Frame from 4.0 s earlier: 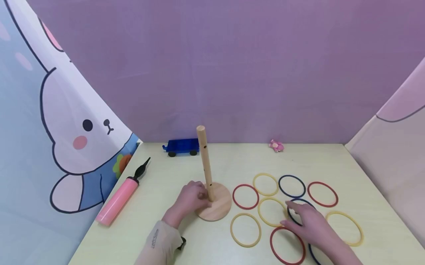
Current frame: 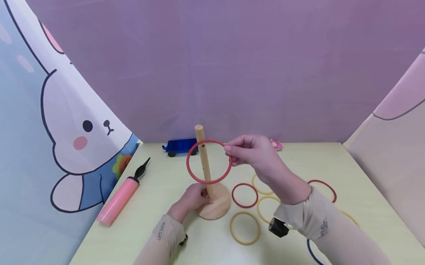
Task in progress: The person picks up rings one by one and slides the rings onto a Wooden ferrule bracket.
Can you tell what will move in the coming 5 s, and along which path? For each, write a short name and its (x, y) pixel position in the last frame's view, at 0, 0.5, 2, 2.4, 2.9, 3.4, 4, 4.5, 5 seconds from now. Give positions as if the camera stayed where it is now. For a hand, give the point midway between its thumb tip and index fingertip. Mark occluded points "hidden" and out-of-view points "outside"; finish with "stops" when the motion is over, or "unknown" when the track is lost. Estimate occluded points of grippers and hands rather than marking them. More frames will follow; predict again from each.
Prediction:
red plastic ring: (209, 162) (201, 144) (210, 166) (212, 177) (214, 182) (216, 188) (216, 193) (211, 197) (209, 199)
left hand: (212, 197) (212, 198) (212, 197) (212, 199) (212, 198) (212, 198) (206, 198) (203, 200) (203, 200)
right hand: (224, 149) (218, 134) (223, 159) (224, 170) (226, 176) (226, 182) (226, 188) (220, 191) (223, 191)

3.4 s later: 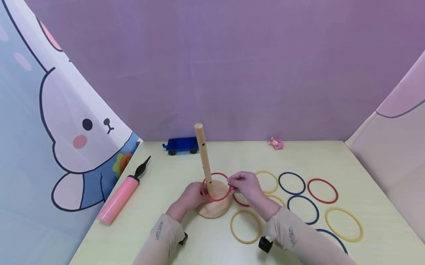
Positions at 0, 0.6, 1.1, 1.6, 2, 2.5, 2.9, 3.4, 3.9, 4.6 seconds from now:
red plastic ring: (216, 187) (217, 192) (211, 196) stops
yellow plastic ring: (246, 227) (246, 227) (246, 227) (246, 227) (246, 227) (246, 227) (246, 227) (246, 227) (246, 231) (238, 213)
left hand: (212, 197) (206, 196) (204, 199) stops
right hand: (227, 181) (227, 186) (220, 190) (223, 190) (237, 200) (251, 214) (253, 221) (255, 222) (254, 222) (248, 205)

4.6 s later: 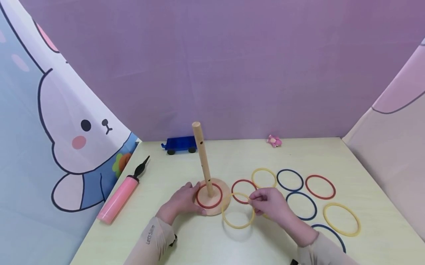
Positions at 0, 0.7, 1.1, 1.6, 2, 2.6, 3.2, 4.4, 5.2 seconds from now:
yellow plastic ring: (238, 211) (225, 196) (215, 187) (207, 177) (204, 162) (203, 145) (204, 135) (209, 163) (212, 185)
right hand: (248, 203) (237, 188) (228, 180) (221, 168) (219, 152) (219, 136) (220, 128) (221, 157) (222, 179)

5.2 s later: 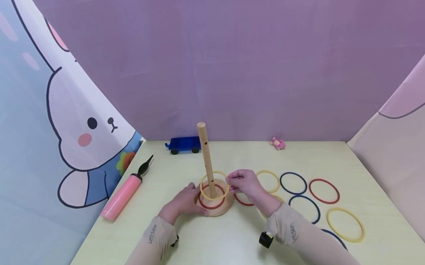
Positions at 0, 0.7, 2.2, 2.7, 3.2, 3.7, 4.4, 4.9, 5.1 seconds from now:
yellow plastic ring: (215, 185) (214, 196) stops
right hand: (225, 180) (224, 190) (242, 185) (254, 188) (257, 189) (256, 191) (257, 192) (256, 192) (256, 188)

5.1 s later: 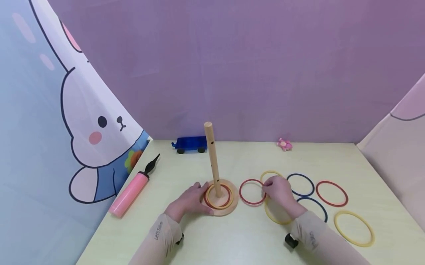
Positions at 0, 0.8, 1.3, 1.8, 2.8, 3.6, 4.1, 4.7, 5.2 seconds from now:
red plastic ring: (253, 191) (250, 189) (244, 191) (239, 192) (221, 189) (212, 165) (210, 149) (212, 137) (216, 146)
right hand: (262, 189) (259, 184) (254, 185) (249, 185) (232, 179) (226, 156) (227, 142) (228, 132) (231, 141)

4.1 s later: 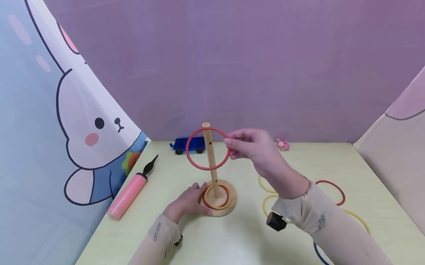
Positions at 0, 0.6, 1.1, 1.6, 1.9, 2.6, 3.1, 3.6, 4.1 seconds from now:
red plastic ring: (208, 149) (210, 137) (214, 146) (217, 158) (219, 165) (219, 184) (219, 192) stops
right hand: (224, 142) (225, 132) (228, 141) (230, 153) (232, 161) (230, 180) (228, 188) (227, 191) (242, 189)

